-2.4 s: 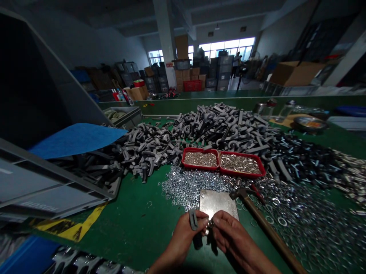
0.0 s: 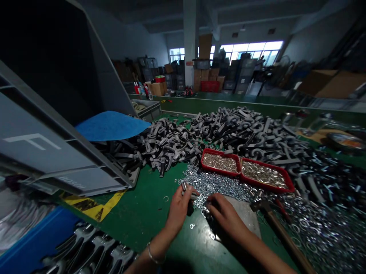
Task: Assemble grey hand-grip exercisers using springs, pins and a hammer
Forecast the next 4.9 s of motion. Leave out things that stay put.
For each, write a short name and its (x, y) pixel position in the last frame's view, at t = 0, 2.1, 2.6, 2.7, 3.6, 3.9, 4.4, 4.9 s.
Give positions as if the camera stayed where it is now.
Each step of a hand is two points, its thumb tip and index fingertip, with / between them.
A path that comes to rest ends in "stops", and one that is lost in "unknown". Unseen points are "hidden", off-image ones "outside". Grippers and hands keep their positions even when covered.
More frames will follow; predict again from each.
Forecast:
grey forked grip handle: (188, 193) hidden (246, 212) (243, 211) (231, 226) (228, 217) (227, 219) (230, 220)
metal spring with adjuster screw: (208, 212) hidden (258, 224) (257, 224) (238, 235) (237, 233) (233, 229) (239, 230)

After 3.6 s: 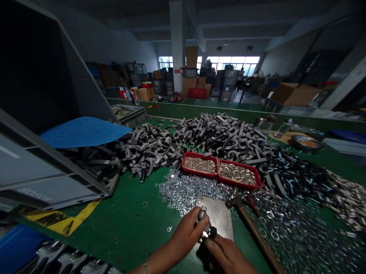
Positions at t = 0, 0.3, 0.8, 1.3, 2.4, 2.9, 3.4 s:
grey forked grip handle: (201, 223) (200, 215) (199, 218) (201, 218) (212, 227) (212, 214) (212, 214)
metal spring with adjuster screw: (208, 232) (208, 230) (204, 226) (208, 226) (212, 221) (220, 210) (220, 210)
wooden-handled claw hammer: (253, 229) (253, 229) (253, 229) (253, 229) (253, 229) (248, 228) (245, 227)
left hand: (208, 218)/(207, 224) (207, 211)/(206, 217) (205, 213)/(202, 220) (207, 212)/(208, 216) (215, 218)/(217, 222) (232, 174)/(233, 176) (234, 175)/(236, 176)
right hand: (207, 238)/(203, 255) (211, 234)/(213, 239) (208, 227)/(206, 242) (213, 227)/(211, 245) (219, 228)/(207, 241) unknown

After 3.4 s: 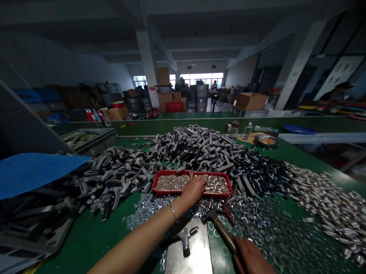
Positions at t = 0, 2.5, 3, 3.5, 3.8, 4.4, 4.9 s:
grey forked grip handle: (185, 240) hidden (208, 234) outside outside outside outside
grey hooked grip handle: hidden hidden (165, 273) (170, 269) (173, 265) (177, 267) outside
metal spring with adjuster screw: (194, 231) hidden (223, 225) (216, 246) (197, 245) (195, 257) (200, 272)
left hand: (205, 185)/(207, 186) (182, 164)/(185, 163) (173, 270)/(172, 266) outside (181, 249)/(187, 258) (182, 264)/(188, 259) outside/(188, 271)

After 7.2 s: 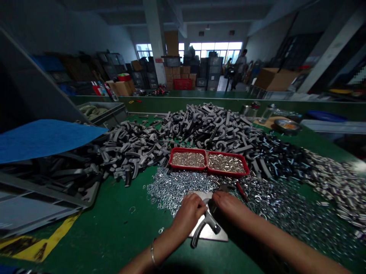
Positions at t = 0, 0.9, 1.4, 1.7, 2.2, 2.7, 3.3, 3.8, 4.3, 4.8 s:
grey forked grip handle: (206, 222) (209, 223) (204, 216) (193, 212) (199, 215) (199, 216) (198, 216) (199, 215) (200, 215) (199, 218)
grey hooked grip handle: (202, 207) (204, 208) (209, 207) (206, 213) (211, 217) (210, 222) (211, 220) (211, 225) (211, 221) (211, 226)
wooden-handled claw hammer: (237, 209) (239, 218) (249, 221) (252, 228) stops
red-handled screwdriver: (241, 190) (241, 190) (241, 190) (240, 189) (221, 190) (215, 197) (219, 191) (212, 201) (218, 192) (206, 194)
left hand: (204, 206)/(203, 210) (209, 220)/(209, 205) (207, 216)/(201, 194) (194, 212)/(196, 204) (202, 219)/(202, 206) stops
right hand: (220, 203)/(216, 205) (235, 221)/(234, 226) (247, 214)/(246, 225) (241, 192)/(245, 196) (213, 193)/(214, 195) (207, 200)/(208, 200) (212, 195)/(211, 197) (205, 204)/(205, 205) (210, 196)/(210, 198) (201, 201)/(200, 201)

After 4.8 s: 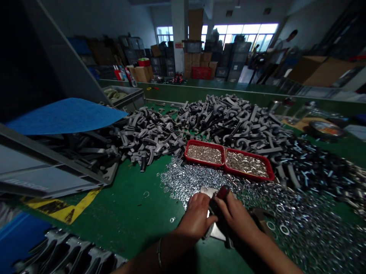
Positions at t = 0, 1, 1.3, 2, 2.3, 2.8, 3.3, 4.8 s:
grey forked grip handle: (211, 216) (213, 212) (213, 212) (212, 217) (213, 220) (212, 226) (215, 222) (215, 222)
grey hooked grip handle: (225, 227) (225, 213) (225, 213) (226, 215) (225, 216) (226, 222) (227, 223) (230, 226)
metal spring with adjuster screw: (215, 198) (217, 200) (217, 200) (217, 199) (218, 199) (218, 202) (222, 206) (222, 206)
wooden-handled claw hammer: (269, 234) (269, 234) (269, 234) (269, 234) (269, 234) (269, 234) (269, 234) (253, 228)
red-handled screwdriver: (222, 193) hidden hidden (243, 193) stops
left hand: (215, 218)/(214, 204) (204, 151)/(203, 149) (200, 153)/(199, 152) (218, 204)/(216, 207) (220, 208)/(217, 209) (219, 213)/(218, 214) (207, 194)/(211, 193) (208, 152)/(209, 152)
right hand: (218, 201)/(216, 200) (231, 164)/(230, 167) (210, 156)/(213, 155) (240, 199)/(241, 201) (239, 211)/(238, 216) (225, 213)/(223, 216) (223, 214)/(221, 217) (262, 259)/(254, 256)

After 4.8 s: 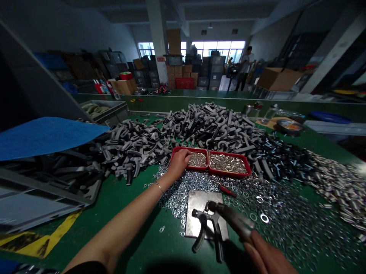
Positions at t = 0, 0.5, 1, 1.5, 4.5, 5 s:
grey forked grip handle: (202, 224) (202, 224) (202, 224) (205, 226) (271, 269) (255, 235)
grey hooked grip handle: (216, 224) (216, 224) (216, 224) (217, 224) (275, 269) (261, 233)
wooden-handled claw hammer: (237, 222) (236, 227) (243, 225) (243, 219) (265, 265) (265, 265)
left hand: (191, 157)/(192, 157) (207, 199)/(208, 199) (210, 199)/(210, 204) (208, 204)/(210, 199) (267, 264)/(275, 261) (260, 238)/(268, 236)
right hand: (241, 247)/(236, 247) (241, 235)/(238, 248) (244, 231)/(241, 245) (248, 226)/(244, 234) (298, 202)/(321, 208) (266, 237)/(278, 221)

